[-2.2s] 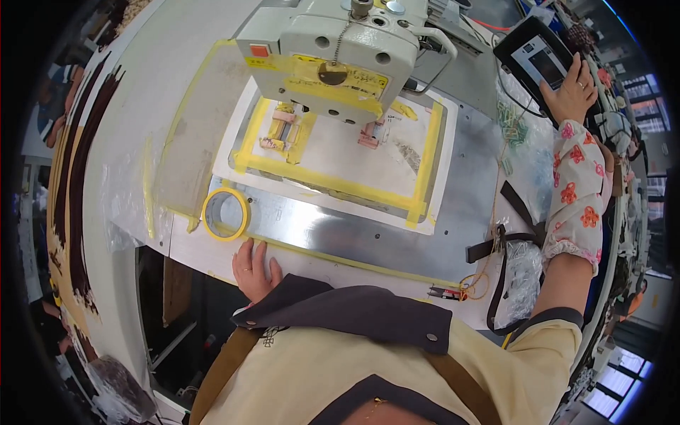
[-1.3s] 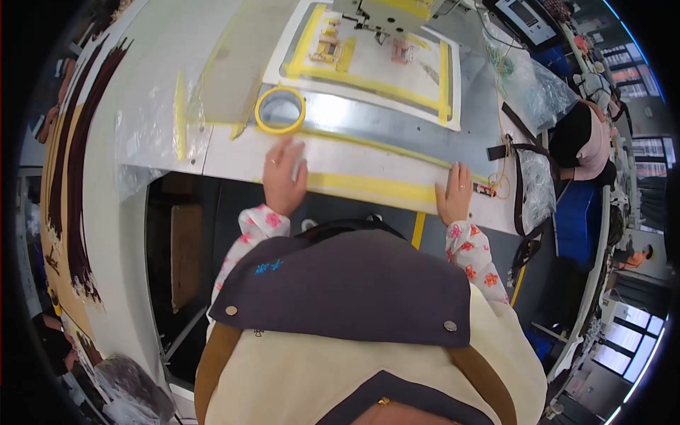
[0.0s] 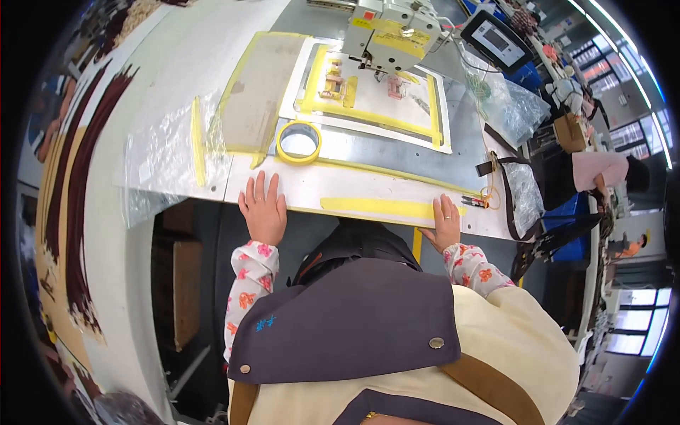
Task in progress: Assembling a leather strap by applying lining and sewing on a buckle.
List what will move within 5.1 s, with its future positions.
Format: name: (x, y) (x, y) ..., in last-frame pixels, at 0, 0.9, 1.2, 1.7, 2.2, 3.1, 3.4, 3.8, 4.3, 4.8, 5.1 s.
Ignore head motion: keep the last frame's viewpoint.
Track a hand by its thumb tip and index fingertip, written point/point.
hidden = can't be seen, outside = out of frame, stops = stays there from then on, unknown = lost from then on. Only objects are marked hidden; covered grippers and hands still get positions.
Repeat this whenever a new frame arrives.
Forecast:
yellow masking tape roll: (299, 143) (299, 143) (292, 154) (346, 167) (457, 206) (479, 167) stops
clear plastic bag with yellow tape strip: (175, 154) (175, 154) (175, 154) (175, 154) (175, 154) (171, 152) (168, 147) (169, 152) (121, 150) (249, 160) (261, 117)
left hand: (281, 198)/(276, 177) (296, 188)/(285, 163) (295, 187)/(286, 165) (341, 196)/(336, 181) (428, 231)/(433, 214) (148, 196)/(149, 196) (146, 182)/(140, 179) (147, 191)/(143, 186) (107, 139)/(92, 127) (181, 78)/(192, 58) (188, 95)/(189, 65)

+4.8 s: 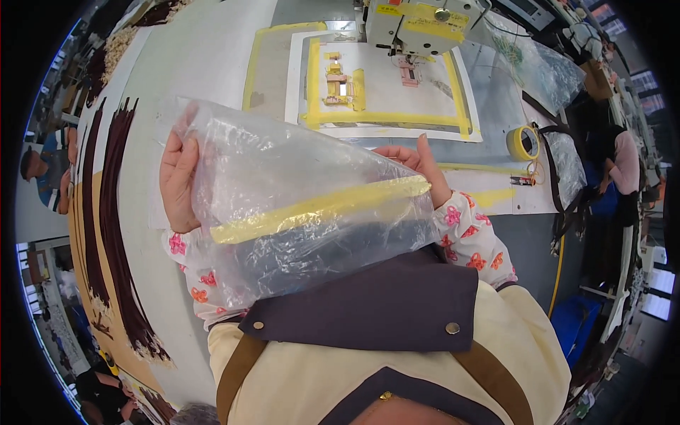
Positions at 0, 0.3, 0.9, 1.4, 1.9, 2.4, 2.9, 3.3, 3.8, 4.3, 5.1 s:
clear plastic bag with yellow tape strip: (297, 197) (299, 148) (322, 151) (294, 177) (322, 167) (336, 169) (307, 150) (307, 139) (292, 143) (291, 145) (312, 147)
left hand: (190, 136)/(193, 101) (206, 147)/(192, 107) (267, 150)/(267, 132) (232, 151)/(234, 139) (255, 133)/(258, 124) (265, 173)/(268, 158) (236, 132)/(242, 115) (221, 140)/(228, 126) (207, 164)/(195, 155) (237, 158)/(230, 145) (277, 145)/(282, 124)
right hand: (410, 139)/(374, 151) (411, 145)/(402, 118) (376, 169)/(378, 156) (369, 171)/(363, 163) (389, 159)/(386, 155) (408, 140)/(405, 134) (388, 163)/(384, 158) (394, 151)/(392, 139) (381, 167)/(377, 162) (352, 168)/(352, 166) (334, 215)/(333, 207)

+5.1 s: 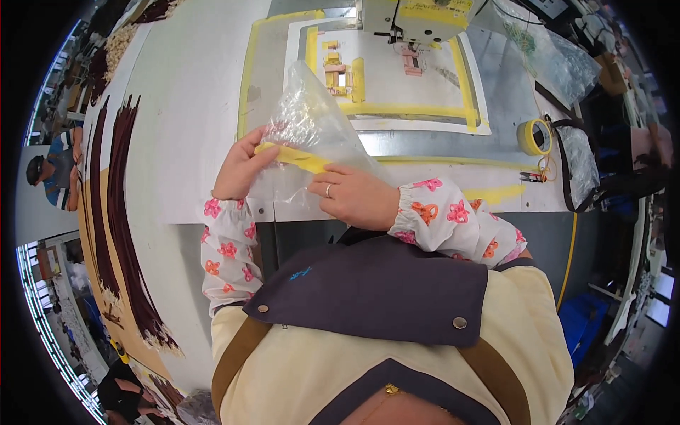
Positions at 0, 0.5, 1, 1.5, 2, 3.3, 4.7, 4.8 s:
clear plastic bag with yellow tape strip: (308, 143) (303, 189) (270, 131) (317, 121) (332, 84) (346, 70) (351, 63) (353, 63)
left hand: (272, 143)/(279, 120) (252, 143)/(245, 111) (194, 101)/(185, 68) (249, 181)/(257, 154) (277, 98)/(282, 71) (307, 90)/(304, 66) (345, 79)/(346, 75) (345, 78)/(347, 74)
right hand: (333, 212)/(331, 204) (390, 146)/(387, 156) (358, 124)/(339, 124) (390, 126)/(385, 118) (399, 101)/(398, 90) (406, 108)/(406, 97) (408, 93)/(413, 81) (405, 93)/(410, 78)

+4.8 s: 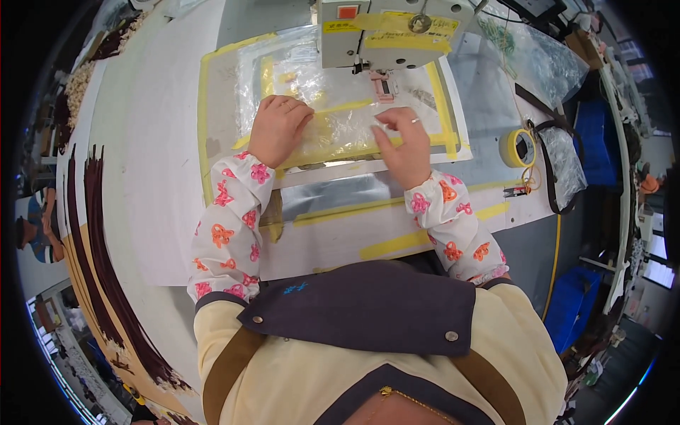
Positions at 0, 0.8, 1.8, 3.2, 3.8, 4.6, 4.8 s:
clear plastic bag with yellow tape strip: (313, 98) (305, 83) (302, 93) (291, 96) (297, 87) (295, 90) (293, 94)
left hand: (307, 117)/(308, 112) (303, 127)/(311, 109) (258, 152)/(267, 133) (308, 135)/(312, 122) (306, 120)/(308, 116) (284, 148)/(299, 130) (285, 151)/(305, 131)
right hand: (376, 130)/(381, 114) (323, 115)/(315, 105) (350, 139)/(344, 138) (329, 130)/(329, 128) (329, 122)/(330, 117) (347, 136)/(343, 130) (345, 139)/(330, 129)

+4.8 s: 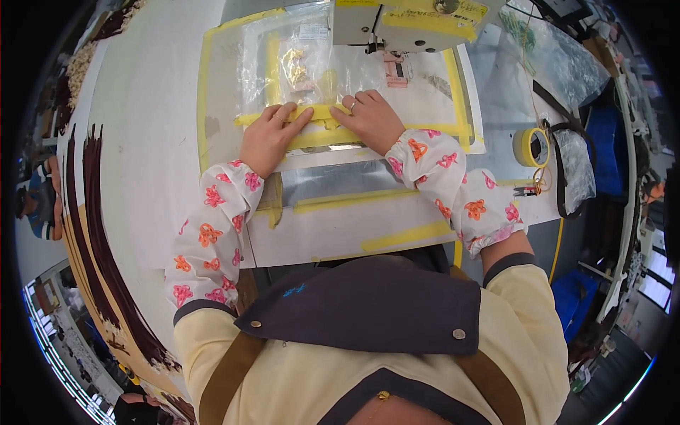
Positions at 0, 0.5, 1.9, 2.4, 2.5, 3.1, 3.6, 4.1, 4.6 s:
yellow masking tape roll: (531, 147) (531, 147) (535, 145) (513, 127) (496, 127) (490, 126) stops
clear plastic bag with yellow tape strip: (300, 70) (302, 71) (305, 76) (305, 76) (305, 76) (304, 65) (301, 65) (297, 73) (299, 84)
left hand: (287, 130)/(310, 109) (298, 136)/(318, 111) (262, 159)/(245, 138) (251, 147)/(233, 128) (247, 135)/(231, 115) (244, 112)/(235, 95) (250, 108)/(246, 85) (247, 93)/(250, 86) (236, 99)/(237, 104)
right hand: (352, 120)/(337, 109) (374, 130)/(366, 107) (514, 144)/(524, 136) (498, 145)/(505, 138) (486, 144)/(494, 134) (390, 92)/(391, 83) (383, 101)/(378, 89) (382, 105)/(381, 95) (385, 96)/(385, 103)

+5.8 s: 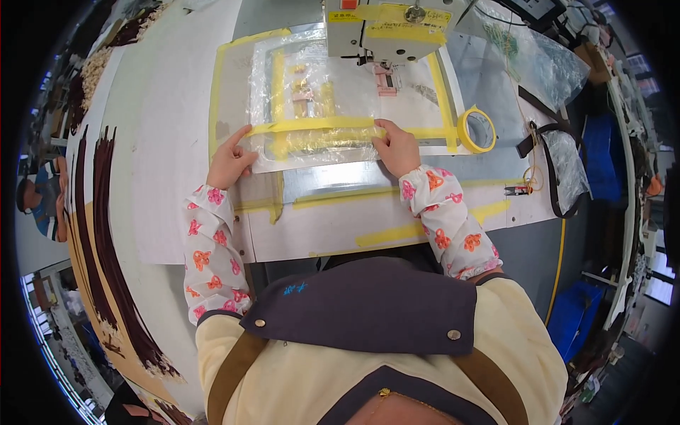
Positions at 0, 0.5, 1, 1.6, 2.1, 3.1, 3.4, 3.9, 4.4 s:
yellow masking tape roll: (476, 130) (476, 130) (476, 130) (476, 130) (476, 130) (476, 130) (475, 128) (351, 185) (351, 218)
clear plastic bag with yellow tape strip: (313, 104) (312, 105) (310, 89) (309, 86) (308, 90) stops
left hand: (255, 156)/(251, 129) (249, 146)/(246, 125) (237, 135)/(236, 127) (302, 127)/(313, 104) (296, 132)/(308, 117) unknown
right hand: (376, 139)/(378, 122) (375, 130)/(378, 113) (382, 111)/(377, 105) (377, 116)/(380, 97) (359, 137)/(351, 114) (375, 161)/(385, 129) (461, 134)/(470, 126) (368, 216)/(362, 209) (361, 224)/(372, 235)

